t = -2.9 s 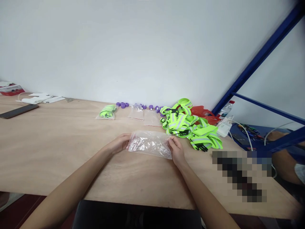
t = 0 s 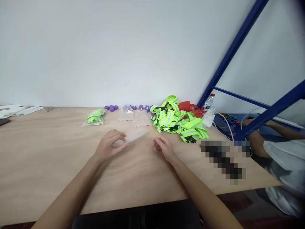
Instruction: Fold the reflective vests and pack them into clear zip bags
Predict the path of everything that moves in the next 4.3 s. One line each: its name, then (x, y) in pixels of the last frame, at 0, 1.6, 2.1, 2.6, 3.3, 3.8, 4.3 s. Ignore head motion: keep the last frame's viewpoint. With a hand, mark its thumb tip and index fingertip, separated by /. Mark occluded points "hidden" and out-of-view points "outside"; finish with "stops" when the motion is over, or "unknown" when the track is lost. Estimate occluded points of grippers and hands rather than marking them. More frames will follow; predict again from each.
clear zip bag: (130, 135) (111, 129) (108, 134) stops
neon green reflective strap vest: (193, 130) (208, 112) (198, 112) (169, 112) (137, 149) (139, 170) (140, 179)
left hand: (126, 143)/(124, 142) (118, 140)/(120, 137) (127, 135)/(127, 129) (167, 136)/(162, 119) (111, 125)/(115, 122) (113, 175)/(127, 152) (121, 156)/(119, 157)
right hand: (155, 138)/(154, 142) (210, 89)/(216, 87) unknown

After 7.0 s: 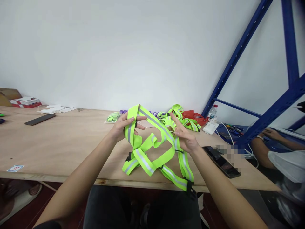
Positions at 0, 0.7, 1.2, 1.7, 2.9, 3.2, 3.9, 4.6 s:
neon green reflective strap vest: (153, 146) (153, 152) (152, 153) (153, 151) (158, 155) (158, 152) (156, 144) (157, 140)
left hand: (137, 118)/(140, 109) (140, 117)/(141, 118) (145, 120)/(151, 117) (149, 120)/(155, 116) (151, 118)/(149, 127) (159, 115)/(153, 124) (153, 102)/(145, 112) (152, 101)/(149, 102)
right hand: (173, 131)/(167, 116) (170, 126)/(166, 121) (160, 133)/(159, 136) (157, 139)/(157, 139) (159, 122)/(163, 126) (162, 123)/(163, 126) (161, 135)/(159, 126) (168, 115)/(167, 114)

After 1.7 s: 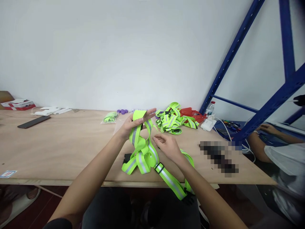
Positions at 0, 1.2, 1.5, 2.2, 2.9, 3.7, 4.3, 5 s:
neon green reflective strap vest: (149, 151) (155, 154) (155, 151) (153, 143) (154, 139) (150, 134) (150, 137) (152, 134)
left hand: (145, 119)/(151, 115) (148, 117)/(145, 127) (155, 114)/(150, 123) (148, 101)/(140, 111) (148, 99)/(145, 101) (146, 94)/(141, 98) (144, 104)/(140, 106) (152, 103)/(150, 92)
right hand: (154, 139)/(154, 139) (156, 121)/(160, 125) (159, 122)/(160, 125) (158, 134)/(157, 125) (165, 114)/(165, 113) (159, 131)/(158, 127) (165, 144)/(168, 152) (151, 143)/(151, 136)

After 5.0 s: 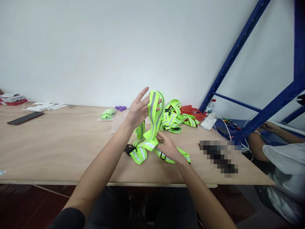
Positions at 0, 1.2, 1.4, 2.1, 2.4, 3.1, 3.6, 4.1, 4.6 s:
neon green reflective strap vest: (152, 134) (163, 138) (163, 136) (157, 130) (155, 128) (163, 138) (158, 135) (157, 127) (154, 123)
left hand: (152, 100)/(150, 88) (154, 156)/(150, 154) (150, 143)/(149, 142) (118, 102)/(112, 99) (115, 93)/(104, 91) (147, 115)/(148, 114) (144, 103)/(144, 89) (141, 96)/(134, 63) (137, 82)/(136, 59)
right hand: (151, 143)/(150, 136) (189, 118)/(185, 121) (196, 114)/(189, 119) (202, 111)/(194, 111) (198, 108)/(190, 106) (196, 100)/(188, 97) (190, 108)/(184, 106) (200, 102)/(197, 98) (201, 100)/(200, 97)

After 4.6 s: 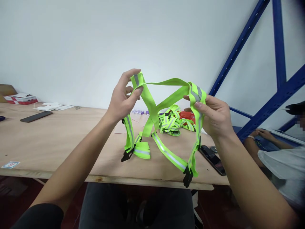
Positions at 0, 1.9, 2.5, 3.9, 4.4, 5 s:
neon green reflective strap vest: (155, 121) (136, 141) (145, 147) (152, 141) (163, 141) (165, 151)
right hand: (192, 103)/(192, 101) (167, 132)/(170, 138) (154, 130)/(153, 118) (154, 126)/(158, 126) (181, 126)/(184, 123) (191, 155)/(191, 153)

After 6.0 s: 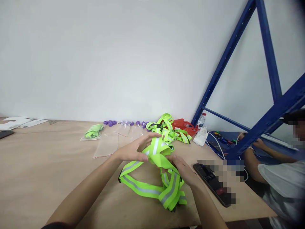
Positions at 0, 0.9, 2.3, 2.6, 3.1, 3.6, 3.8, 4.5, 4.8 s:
neon green reflective strap vest: (157, 170) (129, 139) (153, 138) (148, 133) (139, 137) (141, 150) (140, 150) (134, 154) (134, 155)
left hand: (152, 163)/(162, 138) (125, 115)/(126, 105) (142, 146)/(130, 145) (108, 127)/(116, 121) (102, 120)/(105, 118) (129, 133)/(129, 132) (135, 136)/(129, 143) (140, 126)/(130, 136) (142, 126)/(138, 132)
right hand: (171, 152)/(159, 164) (140, 132)/(143, 139) (169, 117)/(168, 121) (174, 115)/(174, 113) (165, 121)/(165, 123) (151, 123)/(152, 132) (150, 122)/(152, 132) (138, 131)/(138, 134) (147, 143)/(150, 147)

